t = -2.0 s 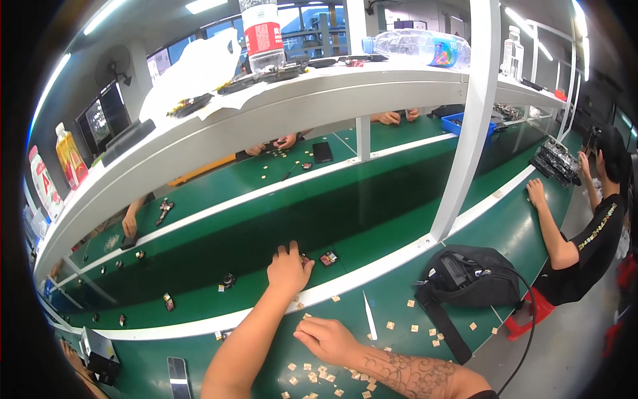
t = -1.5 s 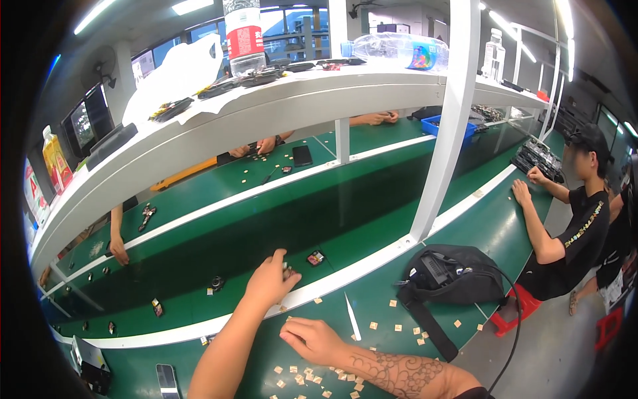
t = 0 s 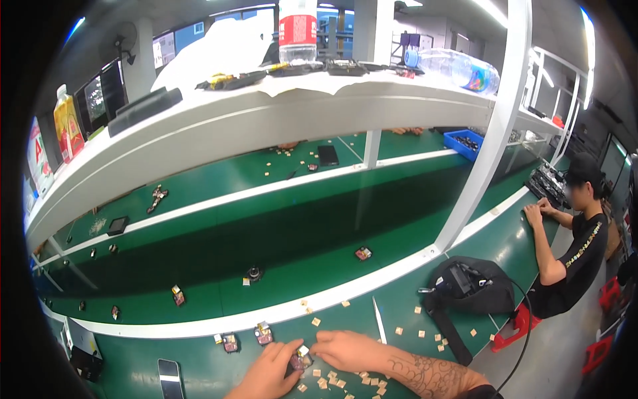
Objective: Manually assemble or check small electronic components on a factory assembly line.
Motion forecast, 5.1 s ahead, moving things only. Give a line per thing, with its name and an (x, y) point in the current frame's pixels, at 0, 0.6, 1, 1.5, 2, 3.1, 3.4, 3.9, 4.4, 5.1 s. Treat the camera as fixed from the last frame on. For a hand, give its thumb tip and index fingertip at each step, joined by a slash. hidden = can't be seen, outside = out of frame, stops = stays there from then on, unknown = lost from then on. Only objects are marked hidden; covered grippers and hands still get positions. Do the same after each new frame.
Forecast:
left hand: (302, 371)/(301, 343) (311, 374)/(309, 342) (312, 375)/(311, 341) (311, 376)/(306, 341) (308, 375)/(304, 341) (308, 375)/(308, 361) stops
right hand: (321, 358)/(313, 355) (330, 358)/(323, 356) (338, 363)/(330, 359) (330, 359)/(326, 355) (324, 368)/(315, 355) (327, 358)/(318, 349) (323, 358)/(313, 351) (326, 356)/(318, 355) (327, 358)/(322, 354) (320, 358)/(319, 351)

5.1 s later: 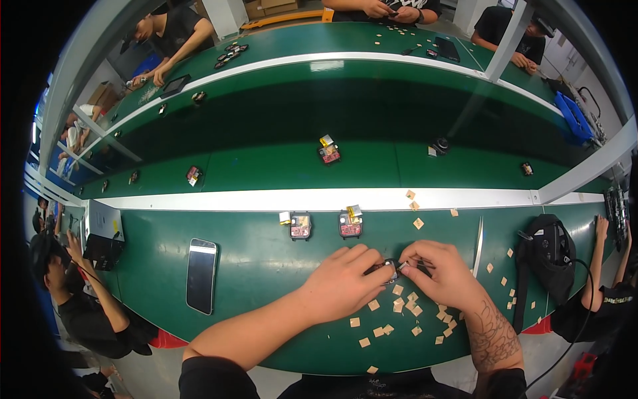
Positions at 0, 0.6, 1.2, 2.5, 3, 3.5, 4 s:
red watch module with battery: (391, 269) (387, 273) (387, 277) (384, 275) (382, 279) (389, 277) (416, 272)
metal tweezers: (420, 264) (425, 265) (404, 277) (406, 277) (409, 275) (404, 280) (410, 265)
right hand: (404, 271)/(406, 262) (411, 275)/(406, 263) (397, 280)/(395, 269) (395, 278)/(392, 268) (394, 278)/(392, 267) (395, 277)/(393, 268) (393, 269)/(393, 257)

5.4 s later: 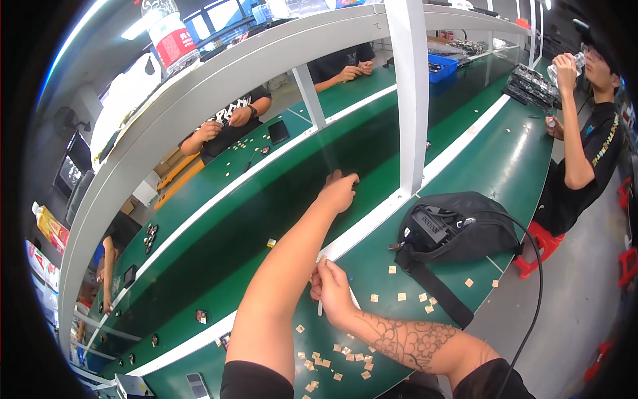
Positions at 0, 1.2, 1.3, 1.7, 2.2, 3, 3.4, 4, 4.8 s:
black-cased watch module with battery: (336, 177) (299, 332) (302, 332) (299, 332) (297, 332) (295, 336) (301, 337) stops
metal tweezers: hidden (304, 332) (306, 331) (307, 328) (306, 329) (319, 326) (313, 328) (314, 323) (312, 329)
left hand: (353, 194)/(355, 183) (300, 346)/(288, 322) (301, 347)/(290, 323) (297, 347)/(285, 324) (297, 347)/(283, 325) (297, 348)/(283, 326) (301, 349)/(287, 327) (301, 350)/(293, 341) (303, 352)/(298, 341)
right hand: (319, 260)/(312, 274) (308, 334)/(302, 329) (311, 334)/(305, 328) (307, 332)/(302, 327) (306, 333)/(303, 329) (318, 333)/(316, 325) (311, 333)/(299, 328) (310, 331)/(302, 328) (308, 335)/(297, 328)

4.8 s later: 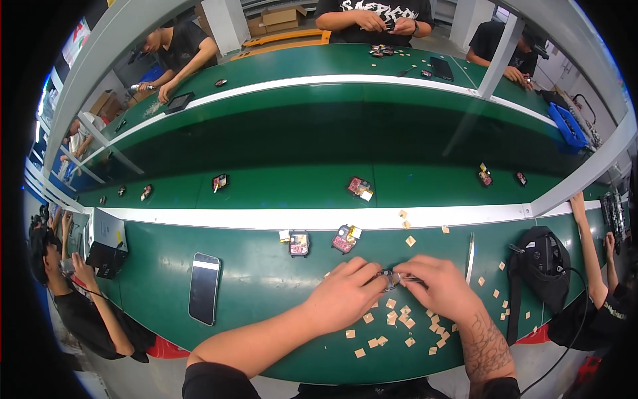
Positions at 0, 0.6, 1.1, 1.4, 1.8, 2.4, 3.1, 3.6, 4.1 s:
metal tweezers: (415, 279) (415, 281) (404, 285) (401, 286) (405, 282) (406, 284) stops
left hand: (378, 298)/(384, 284) (378, 297)/(384, 282) (377, 297)/(383, 280) (377, 298)/(383, 275) (379, 298)/(385, 273) (381, 298)/(389, 272) (379, 299)/(385, 281) (375, 299)/(383, 285) (380, 296)/(380, 270)

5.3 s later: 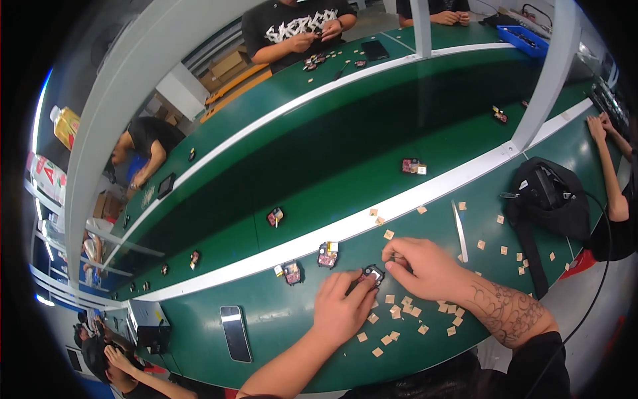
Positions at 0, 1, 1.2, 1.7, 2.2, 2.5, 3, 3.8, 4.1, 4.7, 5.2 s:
black-cased watch module with battery: (372, 275) (382, 175) (398, 170) hidden hidden hidden (418, 159) stops
red watch module with yellow-edged battery: (499, 116) (499, 116) (499, 116) (488, 117) (473, 119) (458, 122) (371, 274) (376, 291) (371, 290) (375, 285) (380, 285)
metal tweezers: (399, 259) (382, 224) hidden hidden hidden hidden hidden hidden hidden (382, 289) (387, 288)
left hand: (370, 292)/(372, 278) (364, 185)/(364, 179) (389, 171)/(387, 156) (494, 123)/(497, 106) (495, 117)/(497, 113) (457, 127)/(461, 121) (367, 284)/(376, 271) (381, 302)/(373, 270) (378, 302)/(372, 276) stops
right hand: (389, 268)/(389, 259) (386, 238)/(386, 238) (389, 237)/(389, 236) (358, 264)/(351, 260) (356, 264)/(344, 257) (368, 262)/(370, 262) (388, 265)/(381, 269) (395, 284)/(379, 279) (389, 292)/(374, 288) (399, 294)/(383, 284) (403, 291)/(391, 282)

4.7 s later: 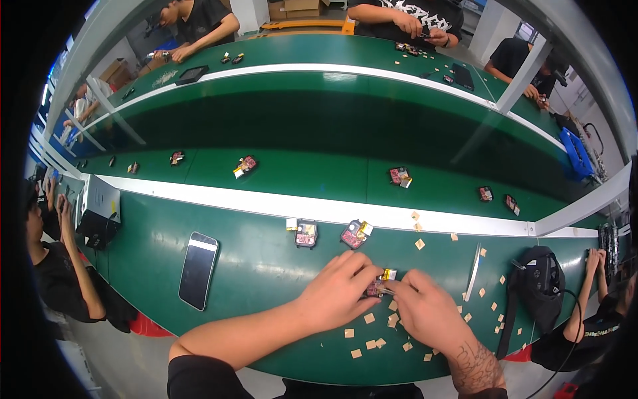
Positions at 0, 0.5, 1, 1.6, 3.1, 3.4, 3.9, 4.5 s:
red watch module with yellow-edged battery: (380, 284) (386, 286) (380, 288) (381, 288) (395, 286) stops
metal tweezers: (387, 291) (391, 292) (391, 291) (398, 290) (422, 286) (402, 294) stops
right hand: (400, 303)/(390, 287) (404, 302)/(399, 289) (394, 297)/(394, 289) (393, 292)/(392, 286) (424, 291)/(427, 289) (414, 305)/(413, 297) (410, 314)/(409, 305) (404, 298)/(405, 292)

